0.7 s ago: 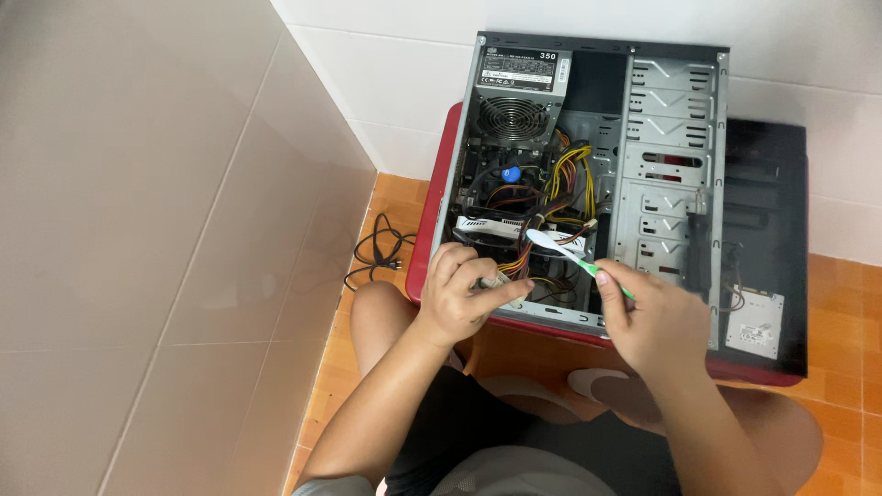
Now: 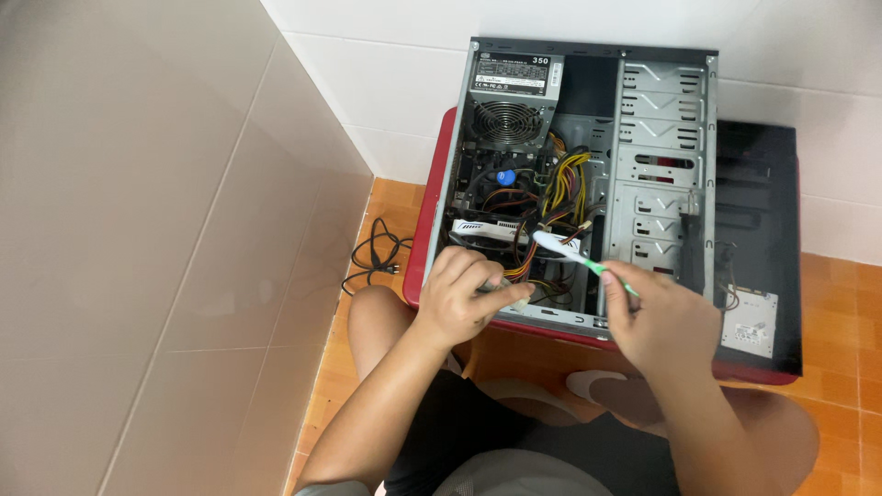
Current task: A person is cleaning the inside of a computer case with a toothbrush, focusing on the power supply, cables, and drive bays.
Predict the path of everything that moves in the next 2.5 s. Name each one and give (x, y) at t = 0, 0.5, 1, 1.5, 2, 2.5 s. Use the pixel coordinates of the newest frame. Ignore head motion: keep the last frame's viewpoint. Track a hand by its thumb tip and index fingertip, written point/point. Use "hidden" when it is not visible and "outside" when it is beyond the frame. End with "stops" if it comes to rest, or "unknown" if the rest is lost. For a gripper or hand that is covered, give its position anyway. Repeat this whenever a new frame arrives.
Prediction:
green and white toothbrush: (590, 265) (685, 260) (698, 163) (716, 137) (692, 152) (642, 160)
white power connector with multicolored wires: (496, 284) (542, 268) (658, 169) (671, 139) (652, 164) (612, 184)
left hand: (518, 288)/(527, 289) (543, 265)/(554, 257) (667, 190)/(684, 166) (520, 230)/(518, 213) (532, 160)/(529, 160) (504, 183)/(495, 178)
right hand: (608, 277)/(607, 269) (693, 275)/(676, 272) (638, 190)/(665, 166) (632, 149)/(668, 160) (628, 166)/(652, 180) (619, 180)/(619, 179)

